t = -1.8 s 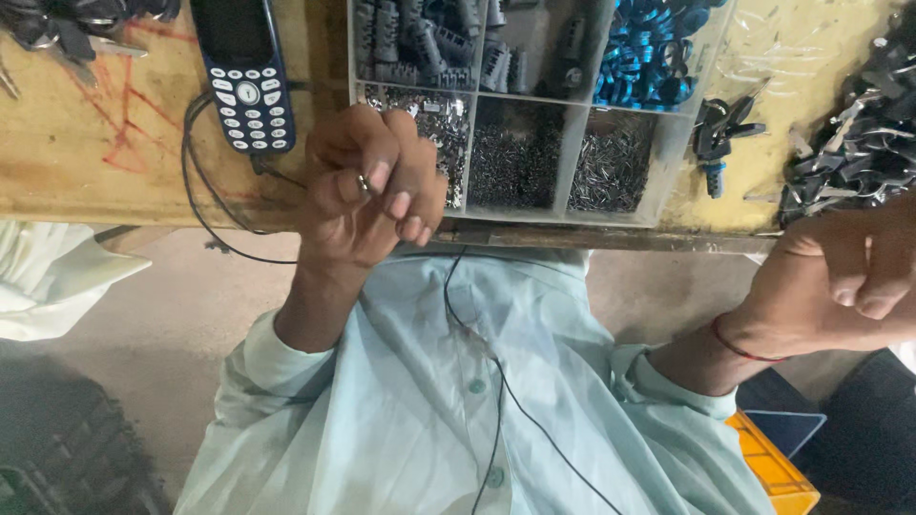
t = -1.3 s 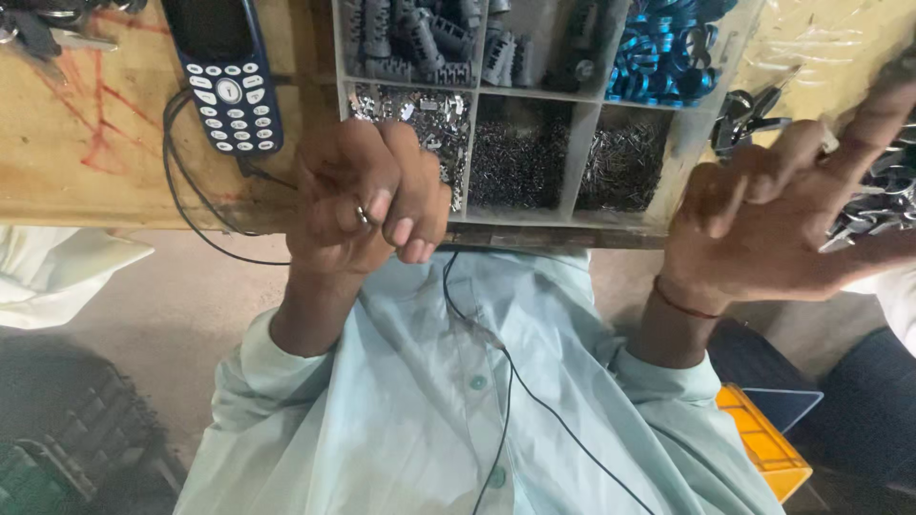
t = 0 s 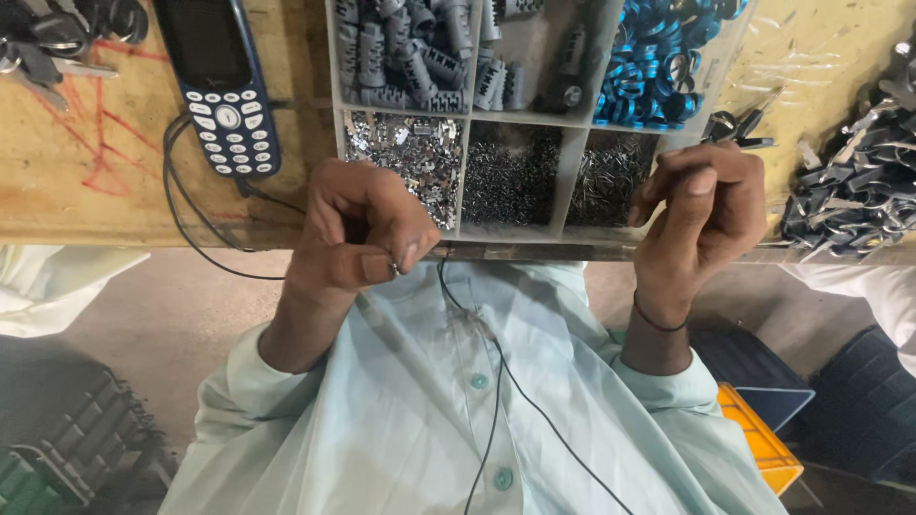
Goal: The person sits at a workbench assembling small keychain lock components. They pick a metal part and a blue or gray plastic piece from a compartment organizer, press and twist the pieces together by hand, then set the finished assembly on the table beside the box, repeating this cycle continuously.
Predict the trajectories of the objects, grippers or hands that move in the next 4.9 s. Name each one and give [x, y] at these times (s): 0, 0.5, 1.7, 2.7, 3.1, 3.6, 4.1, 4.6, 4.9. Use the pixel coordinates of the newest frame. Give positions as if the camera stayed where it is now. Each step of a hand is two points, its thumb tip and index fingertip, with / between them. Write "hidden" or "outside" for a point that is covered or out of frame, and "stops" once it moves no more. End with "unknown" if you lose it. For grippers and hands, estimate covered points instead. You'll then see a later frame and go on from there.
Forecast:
small silver metal shutter piece: [395, 267] [404, 277] [429, 287] [433, 290] [439, 292] stops
left hand: [387, 269]/[395, 257] [390, 276]/[404, 261] [418, 287]/[424, 273] [421, 291]/[428, 280] [425, 293]/[431, 281] stops
right hand: [709, 172]/[676, 174] [657, 165]/[646, 167] [552, 190]/[558, 184] [530, 185]/[496, 157] [543, 195]/[551, 175] [560, 204]/[577, 157] [536, 181]/[541, 168] [529, 181]/[541, 168] [552, 173]/[557, 163]

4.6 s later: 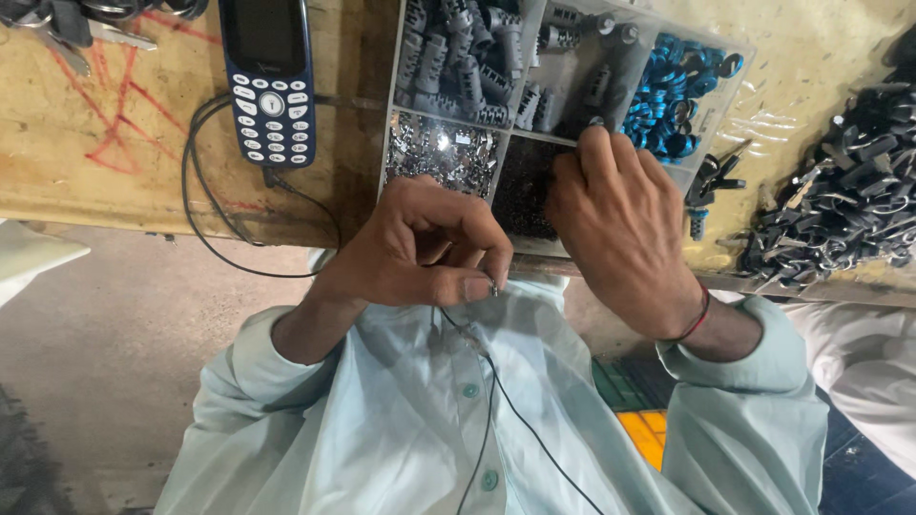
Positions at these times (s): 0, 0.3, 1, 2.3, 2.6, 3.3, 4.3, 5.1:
small silver metal shutter piece: [495, 289] [499, 290] [578, 254] [567, 279] [570, 284] [549, 272] [577, 284] hidden
gray lock cylinder: hidden hidden hidden hidden hidden hidden [581, 272] [601, 280]
left hand: [485, 288]/[486, 278] [487, 289]/[490, 278] [564, 254]/[566, 242] [561, 291]/[565, 275] [561, 294]/[568, 280] [546, 275]/[547, 273] [574, 298]/[555, 292] [589, 287]/[604, 275]
right hand: [559, 195]/[574, 183] [591, 187]/[597, 178] [583, 251]/[597, 242] [581, 266]/[592, 274] [601, 272]/[606, 276] [591, 76]/[597, 31] [604, 276]/[607, 272] [708, 98]/[725, 89]

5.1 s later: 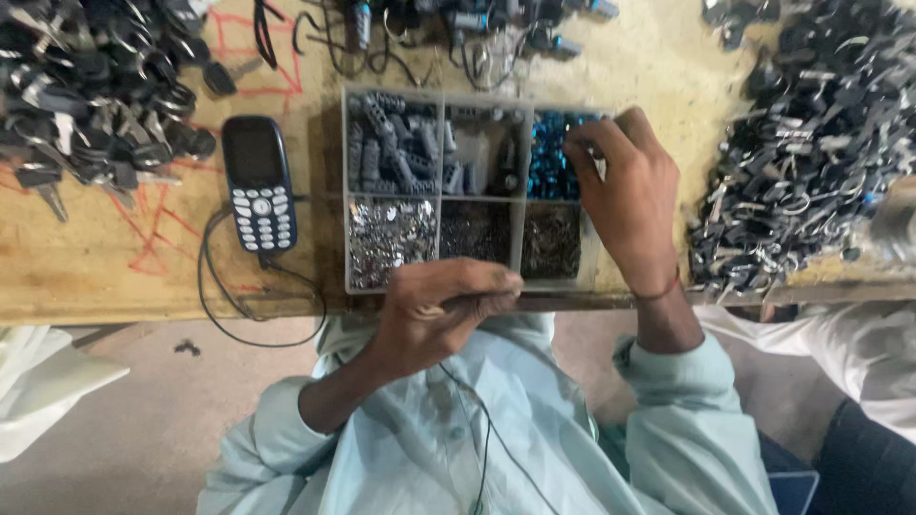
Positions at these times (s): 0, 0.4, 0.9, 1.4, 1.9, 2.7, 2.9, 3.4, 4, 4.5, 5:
bunch of black-headed keys: [628, 209] [628, 209] [628, 209] [628, 209] [628, 209] [680, 189] [622, 275] [660, 274] [653, 271] stops
gray lock cylinder: [512, 290] [513, 280] [520, 267] [537, 272] [533, 275] [527, 280] [536, 279] hidden hidden hidden hidden
blue lock cap: hidden hidden [568, 225] [554, 277] [548, 278] [538, 281] [547, 282] [539, 296] hidden hidden hidden
left hand: [506, 298]/[511, 285] [509, 287]/[508, 276] [510, 288]/[520, 273] [510, 313]/[524, 294] [528, 319]/[547, 290] [528, 292]/[538, 266] [528, 290]/[549, 263] [500, 314]/[526, 285] [529, 306]/[554, 254] [516, 319]/[547, 271] [504, 336]/[540, 276]
right hand: [569, 147]/[576, 139] [571, 147]/[584, 124] [576, 232]/[566, 207] [561, 283]/[564, 265] [545, 314]/[541, 271] [718, 198]/[725, 195] [665, 277]/[673, 276] [583, 302]/[557, 272] [579, 281]/[589, 246] [575, 293]/[558, 253] [580, 299]/[568, 265]

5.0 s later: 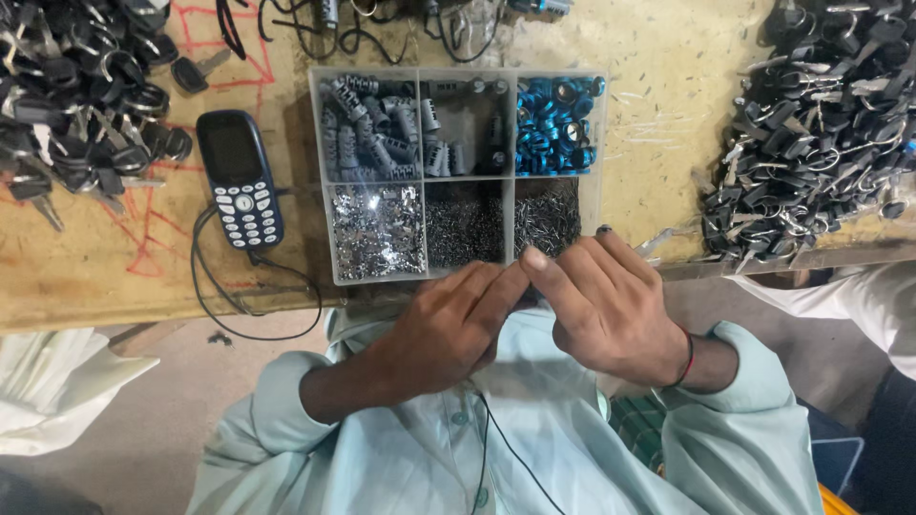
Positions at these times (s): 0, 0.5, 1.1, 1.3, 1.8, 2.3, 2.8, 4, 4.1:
bunch of black-headed keys: [644, 249] [679, 176] [638, 213] stops
small silver metal shutter piece: hidden hidden hidden [381, 251] [483, 270] [483, 268] [459, 249] [480, 258] [488, 263]
left hand: [493, 323]/[523, 260] [433, 254]/[426, 229] [388, 261]/[380, 230] [375, 252]/[370, 241] [470, 276]/[478, 260] [468, 275]/[476, 260] [443, 256]/[451, 241] [475, 264]/[474, 254] [483, 269]/[483, 259]
right hand: [569, 282]/[543, 249] [684, 180]/[716, 114] [461, 251]/[469, 238] [471, 244]/[469, 228] [501, 274]/[492, 274] [494, 271]/[494, 266] [474, 255]/[474, 246] [552, 254]/[550, 236] [526, 292]/[531, 273]

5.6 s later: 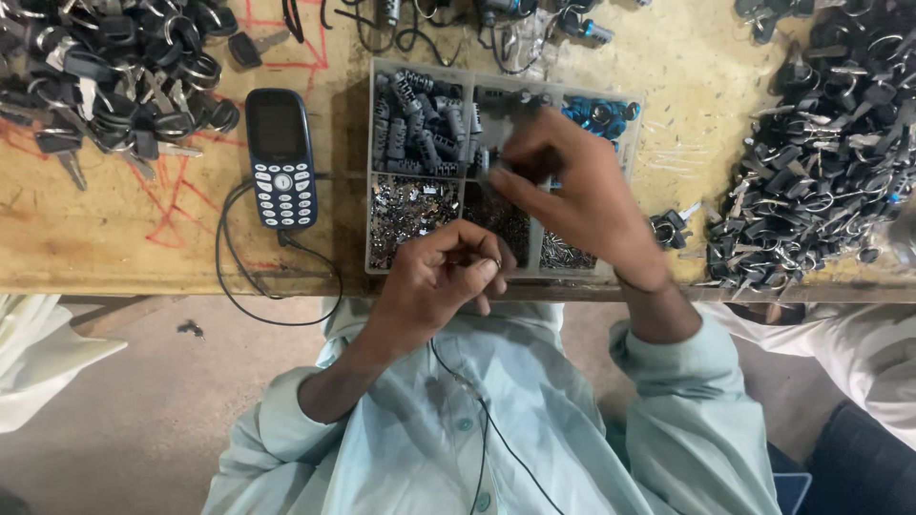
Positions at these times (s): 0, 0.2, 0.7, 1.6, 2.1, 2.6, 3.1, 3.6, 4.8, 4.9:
bunch of black-headed keys: [667, 227] [667, 227] [667, 227] [667, 227] [667, 227] [667, 227] [667, 227] [672, 223] [704, 281] [708, 286]
small silver metal shutter piece: [497, 265] [502, 272] [523, 279] hidden hidden hidden hidden hidden hidden hidden
gray lock cylinder: [491, 175] [517, 252] [535, 274] [553, 287] [547, 260] [561, 259] [556, 260] [550, 262] [571, 297] [694, 281]
blue lock cap: hidden hidden hidden hidden [619, 134] [571, 262] [566, 263] [561, 263] [587, 298] hidden
left hand: [489, 268]/[495, 262] [493, 273]/[498, 270] [518, 286]/[512, 285] [540, 294]/[543, 272] [536, 267]/[539, 257] [532, 292]/[555, 269] [540, 286]/[566, 263] [546, 270]/[568, 246] [577, 322]/[602, 258] [570, 310]/[580, 234]
right hand: [495, 181]/[516, 161] [530, 252]/[533, 230] [541, 268]/[533, 248] [580, 279]/[573, 245] [626, 140]/[631, 126] [583, 278]/[580, 251] [560, 287]/[558, 252] [677, 272]/[662, 242] [619, 310]/[613, 267] [730, 261]/[740, 215]

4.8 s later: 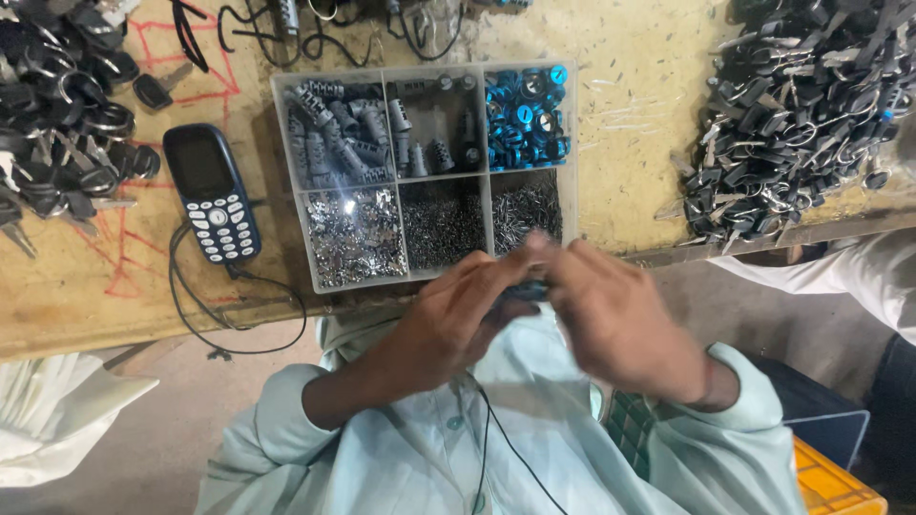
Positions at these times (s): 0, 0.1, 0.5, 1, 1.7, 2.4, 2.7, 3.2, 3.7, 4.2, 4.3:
bunch of black-headed keys: [669, 247] [672, 252] [598, 150] stops
gray lock cylinder: [510, 292] [637, 255] hidden hidden hidden hidden hidden hidden hidden hidden hidden
small silver metal shutter piece: hidden hidden hidden hidden [364, 254] [411, 251] [397, 248] [447, 261] [457, 272] [448, 271] [438, 259]
left hand: [521, 316]/[529, 247] [502, 309]/[491, 229] [380, 250]/[369, 246] [373, 253]/[364, 248] [357, 261]/[350, 243] [403, 259]/[404, 241] [390, 254]/[388, 238] [431, 265]/[437, 248] [439, 279]/[449, 265] [429, 274]/[441, 267] [422, 262]/[432, 251]
right hand: [568, 295]/[546, 254] [675, 227]/[670, 177] [657, 197]/[656, 147] [465, 249]/[461, 228] [439, 244]/[444, 228] [433, 249]/[433, 229] [429, 252]/[429, 232] [460, 272]/[458, 263] [469, 284]/[460, 275] [460, 271]/[454, 261] [464, 252]/[456, 233]

